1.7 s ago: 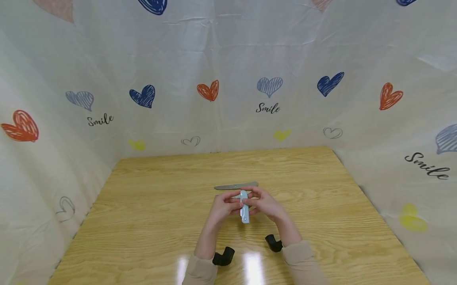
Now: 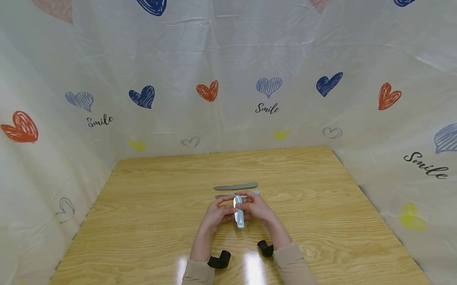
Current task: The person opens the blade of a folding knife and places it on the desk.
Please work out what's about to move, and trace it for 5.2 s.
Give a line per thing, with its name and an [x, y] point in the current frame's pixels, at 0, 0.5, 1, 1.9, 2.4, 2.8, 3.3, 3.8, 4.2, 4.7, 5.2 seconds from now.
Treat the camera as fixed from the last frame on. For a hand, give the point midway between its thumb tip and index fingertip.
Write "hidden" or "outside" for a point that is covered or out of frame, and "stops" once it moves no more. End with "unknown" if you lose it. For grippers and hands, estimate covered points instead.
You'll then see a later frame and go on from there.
light blue folding knife: [239, 212] [240, 211] [239, 212] [242, 212] [244, 211] [243, 208] [244, 206] [244, 204] [242, 201] [241, 199] [240, 197]
left hand: [234, 205] [234, 205] [233, 204] [229, 202] [226, 201] [224, 200] [222, 200] [220, 198] stops
right hand: [233, 201] [234, 200] [236, 200] [242, 198] [245, 196] [247, 195] [250, 194] [252, 192] [254, 191] [257, 192] [258, 192]

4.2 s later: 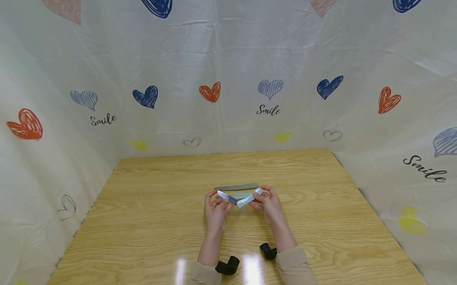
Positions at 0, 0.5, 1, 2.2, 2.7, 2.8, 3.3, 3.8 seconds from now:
left hand: [220, 197] [219, 197] [218, 197] [216, 198] [214, 201] [214, 202] [213, 210] [214, 213]
right hand: [255, 191] [258, 192] [259, 192] [258, 192] [257, 197] [259, 199] [258, 207] [258, 210]

